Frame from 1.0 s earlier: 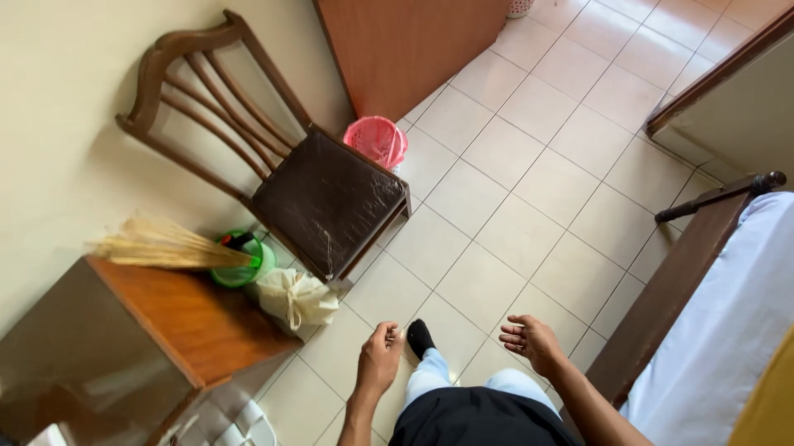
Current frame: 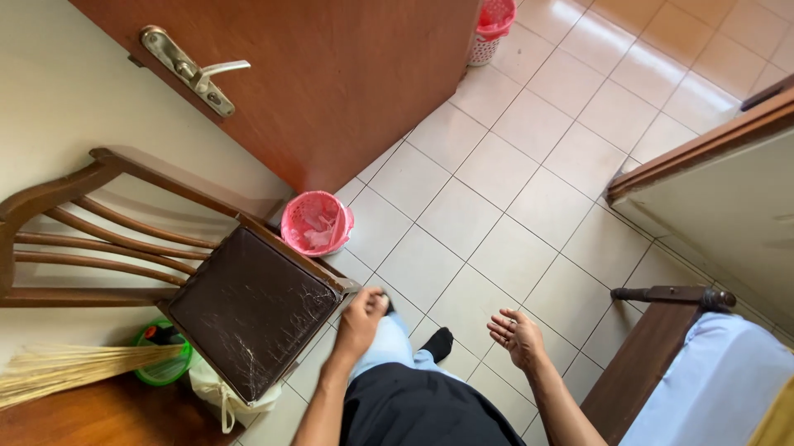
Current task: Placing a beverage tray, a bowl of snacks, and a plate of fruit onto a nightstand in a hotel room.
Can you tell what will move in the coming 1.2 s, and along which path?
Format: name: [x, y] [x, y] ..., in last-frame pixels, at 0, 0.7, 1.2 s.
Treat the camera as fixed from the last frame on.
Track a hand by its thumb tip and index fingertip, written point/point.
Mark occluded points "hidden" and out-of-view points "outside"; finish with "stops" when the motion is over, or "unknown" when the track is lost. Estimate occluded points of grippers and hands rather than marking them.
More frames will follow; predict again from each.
left hand: [385, 299]/[381, 292] [349, 124]/[353, 128] [387, 166]/[388, 168]
right hand: [509, 312]/[501, 313] [492, 166]/[484, 173] [456, 117]/[451, 128]

